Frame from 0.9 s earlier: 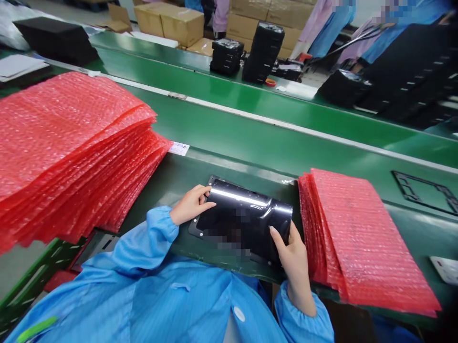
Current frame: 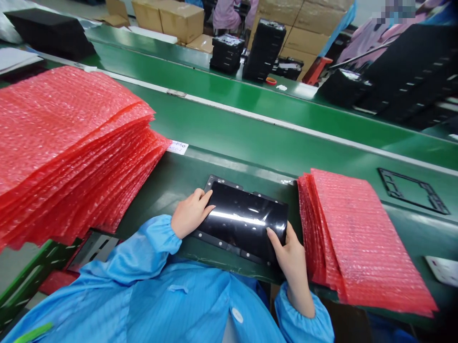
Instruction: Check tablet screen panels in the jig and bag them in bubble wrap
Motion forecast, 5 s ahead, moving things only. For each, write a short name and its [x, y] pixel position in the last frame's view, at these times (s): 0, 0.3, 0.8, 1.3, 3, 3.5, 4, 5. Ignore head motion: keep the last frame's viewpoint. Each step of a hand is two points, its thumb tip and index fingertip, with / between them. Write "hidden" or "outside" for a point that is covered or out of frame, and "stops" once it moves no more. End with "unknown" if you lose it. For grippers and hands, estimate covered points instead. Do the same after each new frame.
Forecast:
black tablet screen panel: [242, 220] [240, 220] [231, 217] [231, 214] [220, 194] [239, 149] [235, 140] [207, 134]
red bubble wrap bag: [362, 235] [362, 235] [362, 235] [362, 235] [362, 235] [362, 235] [362, 235] [285, 220]
left hand: [212, 206]/[211, 192] [212, 205]/[211, 193] [209, 210]/[213, 192] [215, 219]/[214, 192] [214, 200]/[213, 192] [241, 150]/[239, 146] [244, 124]/[240, 122] [284, 205]/[281, 196]
right hand: [270, 229]/[281, 215] [269, 229]/[282, 218] [264, 238]/[276, 216] [254, 223]/[263, 208] [291, 236]/[285, 216] [324, 284]/[306, 252] [412, 267]/[385, 248] [335, 249]/[328, 217]

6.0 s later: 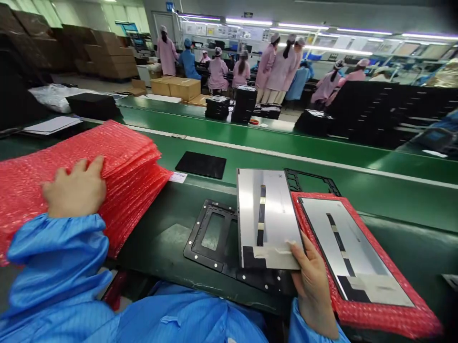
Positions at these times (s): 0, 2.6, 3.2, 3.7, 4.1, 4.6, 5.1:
black tablet screen panel with silver back: [268, 219] [249, 204] [298, 201] [270, 214] [235, 236] [236, 240] [236, 241]
black plastic tablet frame: [312, 183] hidden [242, 232] [234, 233] hidden hidden hidden
right hand: [291, 240]/[293, 223] [285, 225]/[283, 214] [321, 235]/[313, 228] [305, 243]/[298, 234] [264, 245]/[274, 231] [262, 250]/[276, 235] [261, 251]/[276, 238]

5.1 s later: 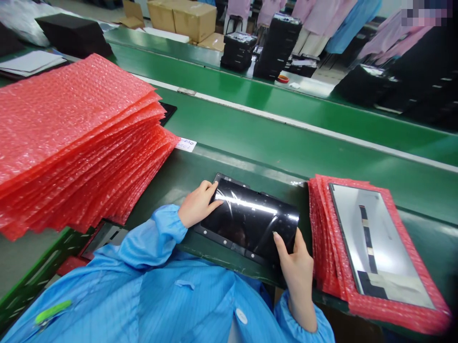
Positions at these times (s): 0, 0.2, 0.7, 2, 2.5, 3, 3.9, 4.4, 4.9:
black tablet screen panel with silver back: [249, 220] [249, 221] [253, 218] [264, 222] [302, 219] [289, 208] [281, 139] [254, 138] [225, 130]
black tablet screen panel with silver back: [376, 243] [376, 243] [376, 243] [376, 243] [376, 243] [376, 243] [376, 243] [376, 243] [368, 230]
left hand: [221, 201]/[221, 185] [220, 203]/[219, 188] [220, 201]/[219, 189] [221, 200]/[222, 185] [210, 179]/[213, 168] [204, 176]/[209, 167] [259, 130]/[254, 131] [243, 123]/[228, 115] [237, 181]/[239, 172]
right hand: [276, 234]/[293, 222] [276, 234]/[291, 222] [272, 234]/[285, 220] [256, 200]/[256, 192] [317, 233]/[323, 219] [297, 245]/[291, 221] [328, 276]/[316, 253] [399, 283]/[411, 282] [415, 268]/[425, 279]

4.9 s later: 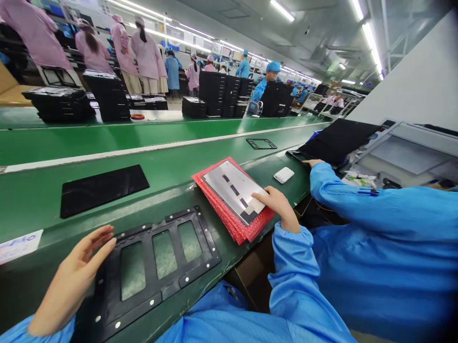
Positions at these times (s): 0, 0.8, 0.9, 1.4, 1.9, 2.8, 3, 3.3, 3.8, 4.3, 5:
black tablet screen panel with silver back: [235, 190] [173, 288] [169, 260] [154, 246] [152, 253] [146, 264] [136, 259] [141, 252] [158, 230] [158, 227] [162, 230]
clear protective film: hidden hidden hidden hidden hidden [111, 301] [149, 200] [159, 195] hidden hidden hidden
right hand: [253, 194]/[261, 194] [216, 238]/[209, 248] [215, 228]/[204, 255] [192, 232]/[189, 223] [192, 235]/[189, 226] [188, 230]/[182, 230] [182, 232]/[175, 231] [185, 227]/[178, 225] [189, 221]/[184, 215] [186, 223]/[179, 212] [188, 218]/[184, 210]

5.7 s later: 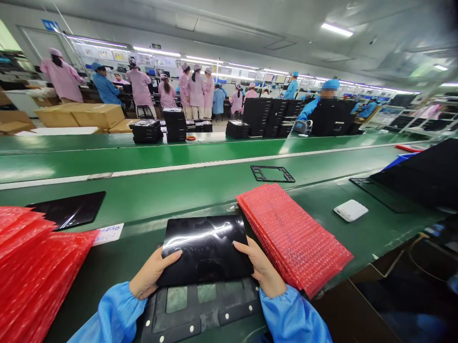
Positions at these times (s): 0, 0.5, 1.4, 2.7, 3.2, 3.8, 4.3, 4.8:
black tablet screen panel with silver back: [205, 250] [205, 249] [205, 249] [205, 249] [205, 249] [205, 250] [206, 249] [206, 237]
left hand: [184, 248]/[188, 240] [183, 249]/[189, 240] [184, 248]/[190, 241] [183, 248]/[187, 240] [183, 249]/[188, 239] [183, 249]/[188, 241] [173, 236]/[186, 239] [207, 183]/[200, 180]
right hand: [235, 244]/[229, 232] [235, 244]/[229, 234] [234, 245]/[229, 235] [234, 245]/[229, 232] [234, 245]/[228, 233] [234, 245]/[228, 233] [236, 242]/[230, 233] [246, 237]/[239, 228]

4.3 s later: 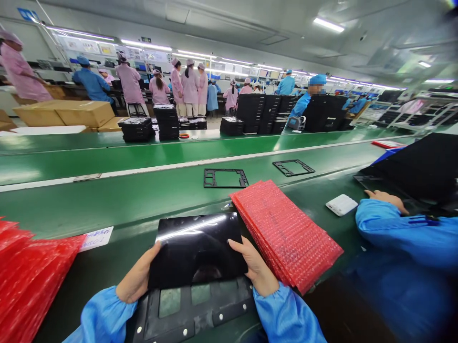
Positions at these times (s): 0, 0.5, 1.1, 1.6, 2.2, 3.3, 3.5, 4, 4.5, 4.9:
black tablet screen panel with silver back: [198, 250] [199, 238] [200, 237] [210, 225] [210, 218] [199, 279] [199, 278] [200, 279] [197, 279] [194, 280]
black plastic tablet frame: [225, 178] [225, 178] [207, 198] [164, 243] [185, 294] hidden hidden hidden hidden hidden
left hand: [164, 239]/[179, 241] [200, 182]/[193, 179] unknown
right hand: [229, 242]/[223, 232] [239, 236]/[232, 227] [241, 236]/[234, 223] [244, 251]/[243, 233] [241, 266]/[248, 234] [226, 266]/[233, 241] [226, 266]/[233, 241] [228, 268]/[235, 247] [227, 269]/[224, 251] [229, 283]/[227, 250]

